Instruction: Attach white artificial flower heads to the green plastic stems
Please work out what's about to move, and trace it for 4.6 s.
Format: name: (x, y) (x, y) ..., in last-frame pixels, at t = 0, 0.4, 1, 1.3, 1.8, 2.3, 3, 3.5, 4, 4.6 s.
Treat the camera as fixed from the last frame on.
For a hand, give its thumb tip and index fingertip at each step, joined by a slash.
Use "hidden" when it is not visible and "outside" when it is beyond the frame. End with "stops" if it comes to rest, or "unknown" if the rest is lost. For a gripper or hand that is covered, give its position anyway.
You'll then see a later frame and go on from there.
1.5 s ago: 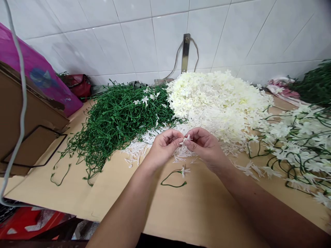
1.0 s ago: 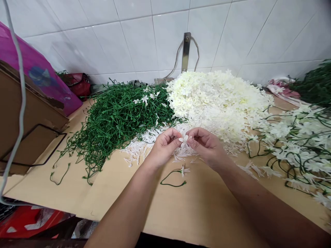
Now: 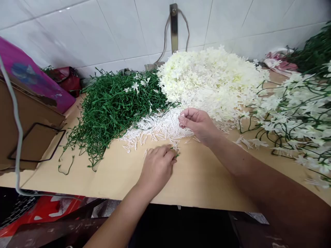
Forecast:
white artificial flower head: (182, 118) (181, 121) (172, 132) (172, 133) (172, 132) (173, 132) (171, 136) (170, 137) (171, 134) (171, 134)
green plastic stem with white flower: (175, 152) (173, 158) (165, 145) (165, 147) (164, 148) (166, 149) (164, 150) (162, 152) (161, 151) (161, 150)
left hand: (173, 160)/(176, 156) (173, 144)/(175, 151) (171, 133)/(171, 143) (173, 135)/(170, 145) (172, 134)/(171, 144) (172, 136)/(169, 145) (172, 138)/(166, 146) (172, 139)/(165, 148) (170, 134)/(166, 146) (171, 133)/(166, 145)
right hand: (177, 117)/(183, 121) (177, 124)/(181, 127) (172, 131)/(176, 134) (172, 131)/(177, 134) (171, 131)/(178, 133) (173, 131)/(178, 133) (168, 137)/(175, 137) (167, 140)/(173, 139) (169, 133)/(173, 135) (169, 132)/(175, 135)

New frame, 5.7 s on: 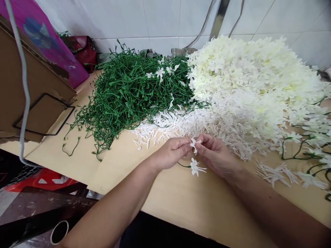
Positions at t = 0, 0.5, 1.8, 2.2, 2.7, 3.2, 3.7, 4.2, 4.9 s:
white artificial flower head: (194, 145) (192, 147) (199, 146) (198, 150) (197, 154) (198, 146) (197, 148) (195, 150) hidden
green plastic stem with white flower: (182, 164) (182, 164) (183, 165) (184, 167) (185, 172) (183, 169) (183, 171) (183, 171) hidden
left hand: (197, 145)/(184, 154) (196, 145)/(185, 156) (200, 145)/(188, 157) (201, 148)/(189, 158) (200, 153)/(190, 162) (195, 146)/(191, 155) (195, 148)/(192, 157) (194, 146)/(188, 157) (188, 141)/(191, 147)
right hand: (195, 144)/(199, 147) (193, 145)/(198, 149) (199, 148)/(202, 147) (197, 151)/(201, 148) (196, 155)/(200, 149) (197, 147)/(201, 144) (195, 149)/(200, 146) (193, 151)/(195, 144) unknown

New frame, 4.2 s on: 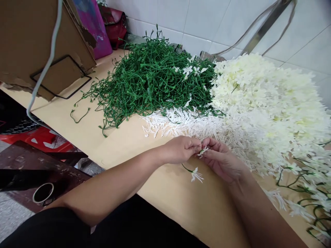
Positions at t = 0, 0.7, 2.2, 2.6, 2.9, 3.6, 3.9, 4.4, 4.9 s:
white plastic stamen: hidden hidden hidden (269, 139) (278, 136) (288, 134) (309, 139) (289, 138) (257, 136)
left hand: (203, 148)/(194, 156) (203, 141)/(199, 148) (208, 156)/(200, 164) (245, 142)/(245, 138) (283, 142)/(278, 140) (258, 131)/(252, 135) (257, 125)/(261, 123) (259, 123)/(262, 125) (258, 135)/(248, 130)

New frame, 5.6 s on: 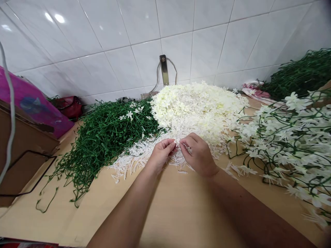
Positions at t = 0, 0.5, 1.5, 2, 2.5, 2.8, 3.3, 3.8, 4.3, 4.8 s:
green plastic stem: hidden hidden hidden hidden hidden (140, 134) (94, 105) (114, 93) (113, 93) (143, 125)
left hand: (180, 143)/(176, 145) (179, 144)/(177, 143) (180, 144)/(176, 143) (176, 142)/(172, 143) (177, 143)/(175, 146) (138, 137)/(142, 134) (94, 104)/(99, 105) (108, 84)/(111, 83) (118, 93)/(120, 91) (146, 120)/(146, 127)
right hand: (183, 143)/(180, 146) (182, 144)/(179, 147) (182, 145)/(180, 148) (175, 147)/(176, 141) (175, 147)/(177, 148) stops

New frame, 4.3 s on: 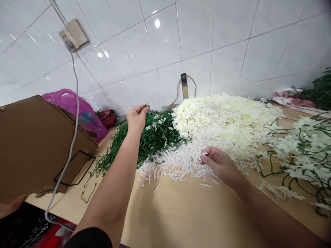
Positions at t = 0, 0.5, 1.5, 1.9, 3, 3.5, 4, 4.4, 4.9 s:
white artificial flower head: (204, 155) (203, 155) (196, 162) (195, 163) (199, 167) (200, 167) (198, 165) stops
green plastic stem: (146, 108) (169, 135) (184, 173) (183, 174) (185, 183) (187, 186) (184, 186) (180, 185) (179, 186)
left hand: (150, 108)/(151, 106) (172, 131)/(171, 136) (195, 163)/(191, 170) (194, 164)/(190, 171) (191, 163)/(187, 170) (191, 167)/(189, 172) (191, 163)/(189, 170) stops
right hand: (199, 156)/(202, 158) (200, 155)/(203, 158) (195, 161)/(198, 163) (194, 162)/(197, 164) (193, 167)/(195, 167) (193, 168)/(195, 167) (189, 164)/(194, 165) (190, 163)/(195, 164) (187, 164)/(193, 165)

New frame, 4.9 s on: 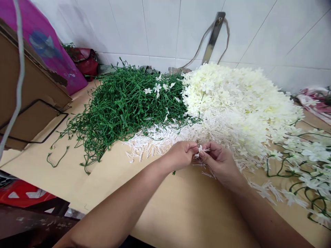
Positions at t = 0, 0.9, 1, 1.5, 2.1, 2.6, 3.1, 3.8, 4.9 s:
white artificial flower head: (201, 150) (208, 183) stops
green plastic stem: (175, 170) (181, 189) stops
white plastic stamen: hidden hidden hidden hidden (253, 129) (259, 133) (213, 144) (210, 144) hidden
white artificial flower head: hidden hidden hidden hidden hidden (224, 124) (202, 141) (206, 146) (208, 145)
left hand: (199, 149)/(192, 157) (184, 136)/(187, 138) (184, 136)/(187, 138) (185, 137)/(186, 139) (203, 135)/(203, 134) (224, 125)/(222, 125) (207, 143)/(199, 144) (212, 148)/(204, 150) (207, 147)/(200, 141)
right hand: (198, 151)/(202, 153) (239, 157)/(240, 156) (238, 151)/(239, 143) (236, 140)/(238, 136) (255, 135)/(248, 130) (261, 134)/(257, 137) (211, 148)/(207, 142) (210, 143)/(211, 144) (219, 144)/(216, 145)

